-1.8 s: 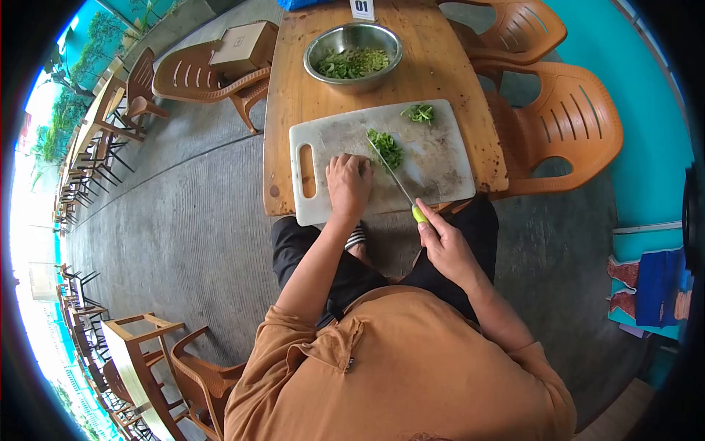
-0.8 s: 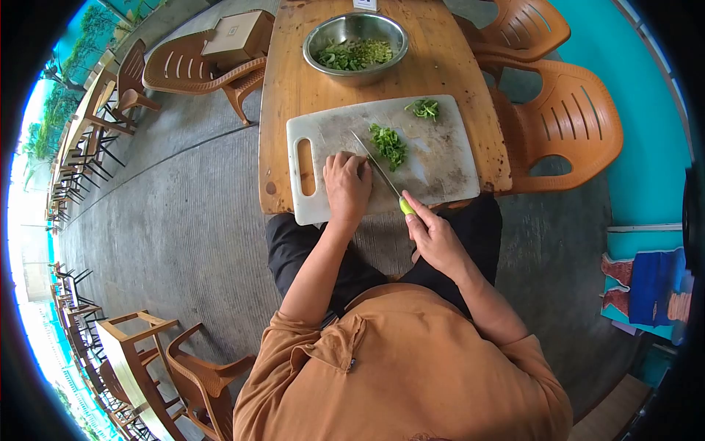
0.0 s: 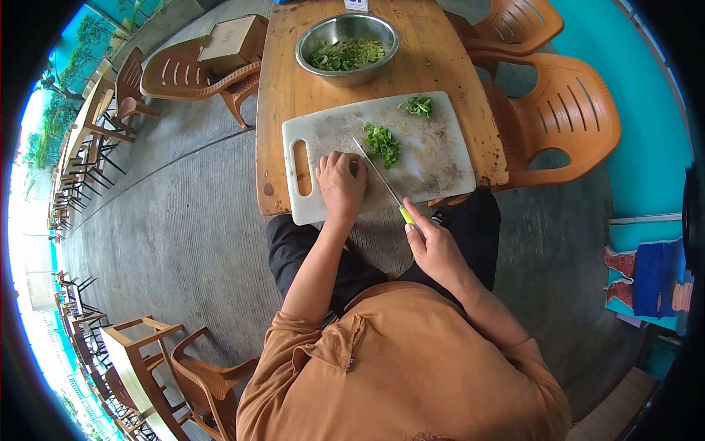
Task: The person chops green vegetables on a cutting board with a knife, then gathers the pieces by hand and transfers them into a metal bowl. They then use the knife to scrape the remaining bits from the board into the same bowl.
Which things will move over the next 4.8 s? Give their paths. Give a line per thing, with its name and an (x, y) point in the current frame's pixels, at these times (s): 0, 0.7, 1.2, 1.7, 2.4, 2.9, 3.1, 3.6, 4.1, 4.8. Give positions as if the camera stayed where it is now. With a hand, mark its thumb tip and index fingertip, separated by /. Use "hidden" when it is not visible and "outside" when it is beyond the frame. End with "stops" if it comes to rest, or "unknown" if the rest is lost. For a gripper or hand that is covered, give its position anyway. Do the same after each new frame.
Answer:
right hand: (407, 224)/(408, 195) (417, 230)/(415, 206) (419, 225)/(417, 198) (416, 227)/(413, 201) (412, 224)/(411, 200) (413, 230)/(411, 208) (403, 228)/(405, 199) (417, 232)/(416, 207) (416, 227)/(414, 201) (412, 231)/(410, 204)

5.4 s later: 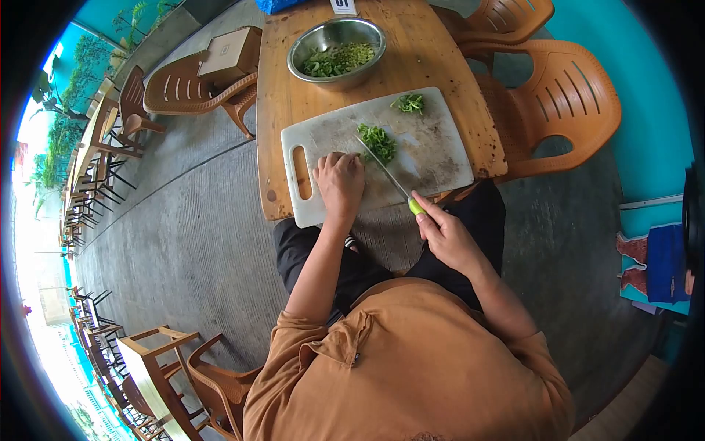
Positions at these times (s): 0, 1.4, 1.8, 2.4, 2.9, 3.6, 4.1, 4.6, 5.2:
knife with green handle: (401, 189) (408, 189) (415, 189) (415, 186) (417, 189) (410, 201) (418, 194) (408, 200) (416, 195)
left hand: (357, 156)/(354, 153) (355, 146)/(350, 143) (348, 138)/(347, 130) (358, 133)/(346, 124) (366, 130)/(343, 116) (362, 132)/(353, 129) (358, 133)/(358, 134) (353, 131)/(363, 135) (356, 131)/(366, 139)
right hand: (417, 214)/(414, 190) (422, 219)/(420, 192) (430, 218)/(428, 189) (430, 222)/(427, 192) (436, 229)/(430, 200) (442, 226)/(427, 205) (452, 217)/(434, 200) (442, 225)/(424, 206) (444, 219)/(427, 201)

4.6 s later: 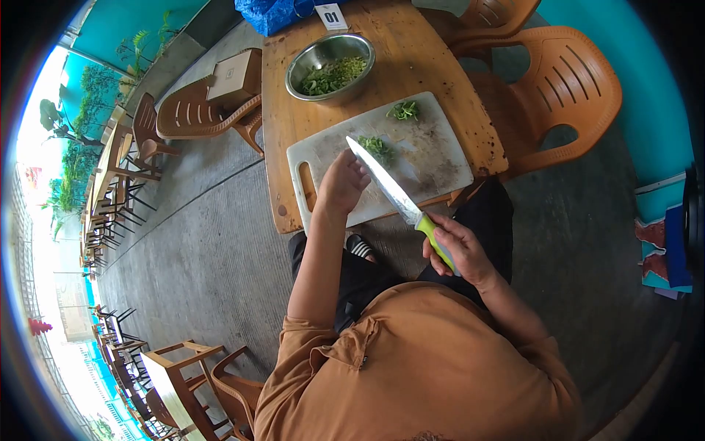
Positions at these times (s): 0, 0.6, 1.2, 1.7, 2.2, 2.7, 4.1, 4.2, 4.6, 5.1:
knife with green handle: (404, 205) (412, 200) (409, 203) (405, 206) (420, 188) (440, 135) (439, 125) stops
leafy green sprig: hidden hidden hidden hidden hidden (405, 110) (397, 94) (396, 94) (375, 138) (349, 197)
left hand: (350, 144)/(359, 147) (352, 144)/(362, 150) (351, 146)/(363, 149) (340, 141)/(369, 143) (358, 152)/(354, 153) (363, 139)/(362, 134) (384, 103)/(377, 99) (384, 104)/(376, 101) (360, 136)/(358, 131) (341, 174)/(345, 168)
right hand: (438, 227)/(422, 210) (441, 221)/(424, 205) (434, 226)/(421, 208) (430, 228)/(421, 208) (438, 218)/(431, 196) (447, 171)/(448, 150) (445, 161)/(445, 142) stops

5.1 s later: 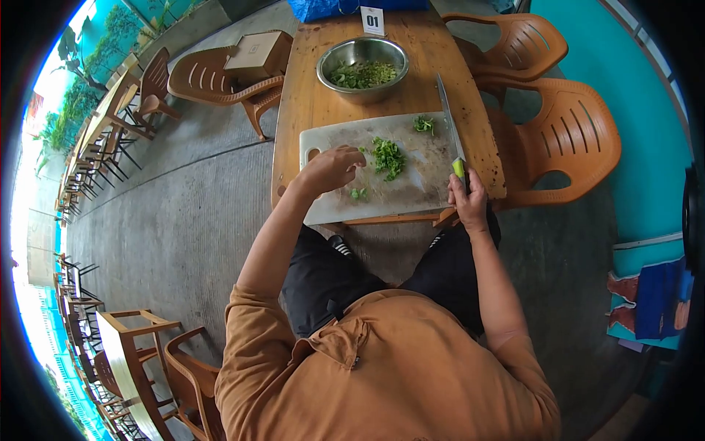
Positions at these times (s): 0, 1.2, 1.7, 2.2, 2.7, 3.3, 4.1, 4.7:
knife with green handle: (454, 141) (409, 207) (404, 210) (399, 213) (391, 205) (398, 204) (393, 212) (395, 207)
left hand: (354, 167)/(359, 163) (365, 178)/(362, 173) (364, 178)/(361, 174) (364, 181)/(364, 172) (364, 180)/(364, 172) stops
right hand: (452, 173)/(453, 161) (422, 237)/(421, 213) unknown

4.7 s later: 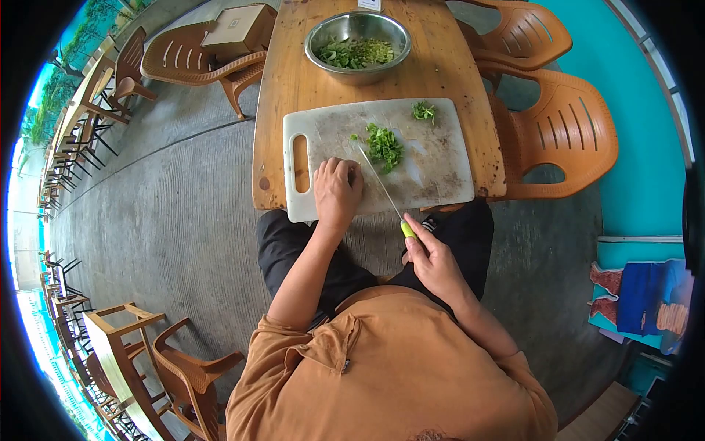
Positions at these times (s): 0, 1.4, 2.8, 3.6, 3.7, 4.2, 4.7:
knife with green handle: (394, 207) (390, 202) (386, 203) (377, 197) (381, 198) (391, 205) (389, 210)
right hand: (408, 239)/(407, 215) (400, 234)/(396, 211) (396, 234)/(391, 213) (385, 228)/(384, 205) (389, 229)/(386, 207) (400, 237)/(396, 212) (400, 241)/(395, 217)

